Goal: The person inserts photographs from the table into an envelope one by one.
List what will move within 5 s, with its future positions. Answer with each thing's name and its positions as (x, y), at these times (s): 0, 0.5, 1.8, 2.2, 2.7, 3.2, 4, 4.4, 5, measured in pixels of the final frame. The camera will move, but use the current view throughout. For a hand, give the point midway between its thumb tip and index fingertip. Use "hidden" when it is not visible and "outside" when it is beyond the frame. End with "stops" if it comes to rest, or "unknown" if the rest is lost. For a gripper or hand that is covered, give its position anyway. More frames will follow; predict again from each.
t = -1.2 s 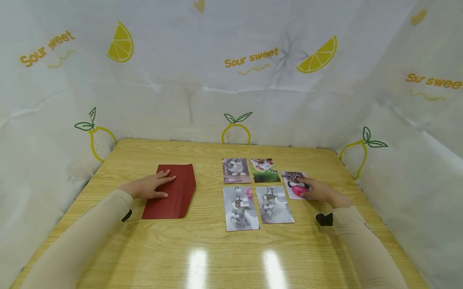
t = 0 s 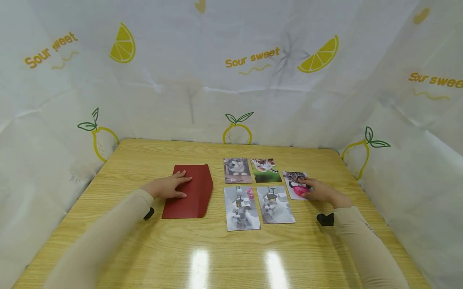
red envelope: (188, 192) (200, 191) hidden hidden hidden (201, 191) (201, 191) (201, 191) hidden
photo of tabby cat with pink ball: (297, 185) (297, 185) (297, 185) (297, 185) (298, 185) (302, 184) (286, 162) (252, 164) (231, 188)
left hand: (194, 188) (206, 187) unknown
right hand: (305, 189) (306, 190) (306, 188) (312, 174) (309, 176) (316, 173) (307, 152) (274, 157) (249, 178)

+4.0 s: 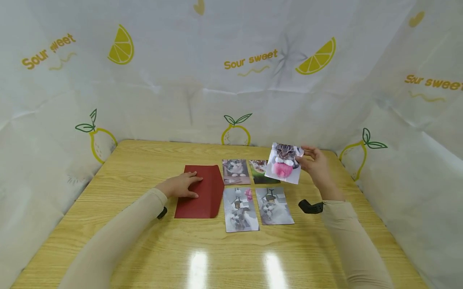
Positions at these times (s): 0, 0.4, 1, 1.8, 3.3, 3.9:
photo of tabby cat with pink ball: (284, 163) (251, 165) (230, 189) (225, 193) (219, 195) (218, 195)
right hand: (305, 153) (272, 158) (248, 179) (242, 184) (234, 183) (234, 184)

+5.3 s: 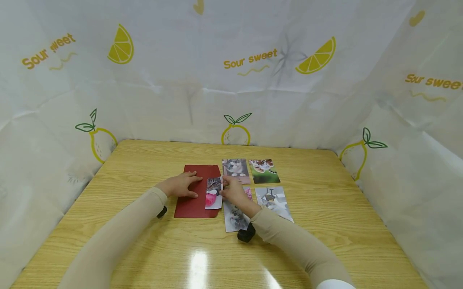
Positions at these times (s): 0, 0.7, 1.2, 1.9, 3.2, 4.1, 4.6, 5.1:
right hand: (226, 184) (221, 184) (220, 184) (216, 184) (212, 185) (213, 184) (237, 171) (280, 173)

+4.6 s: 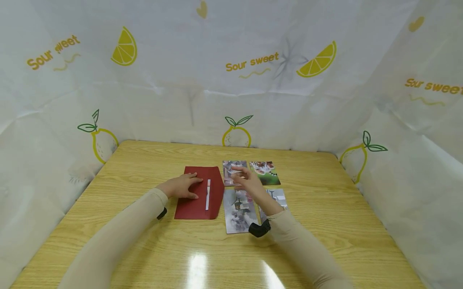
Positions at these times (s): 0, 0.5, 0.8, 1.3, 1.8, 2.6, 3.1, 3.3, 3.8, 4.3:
pale gray photo of cat with hanging toy house: (277, 201) (277, 201) (277, 201) (277, 201) (275, 207) (281, 198) (273, 186) (264, 182) (240, 177) (227, 183)
right hand: (237, 172) (281, 175) (288, 186) (287, 194) (287, 196) (296, 182) (290, 173) (283, 171) (261, 170) (245, 175)

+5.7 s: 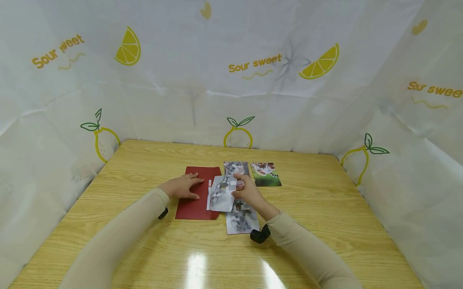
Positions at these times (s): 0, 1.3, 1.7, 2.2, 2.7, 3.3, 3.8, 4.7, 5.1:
right hand: (237, 185) (228, 184) (229, 185) (230, 184) (231, 185) (229, 186) stops

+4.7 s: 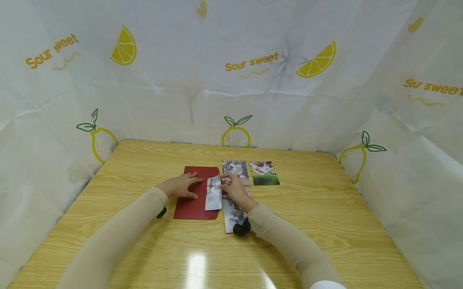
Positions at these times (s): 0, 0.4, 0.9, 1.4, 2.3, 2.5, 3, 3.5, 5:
right hand: (224, 182) (224, 184) (220, 184) (218, 185) (218, 187) (217, 187) (216, 187) (214, 186) (259, 180)

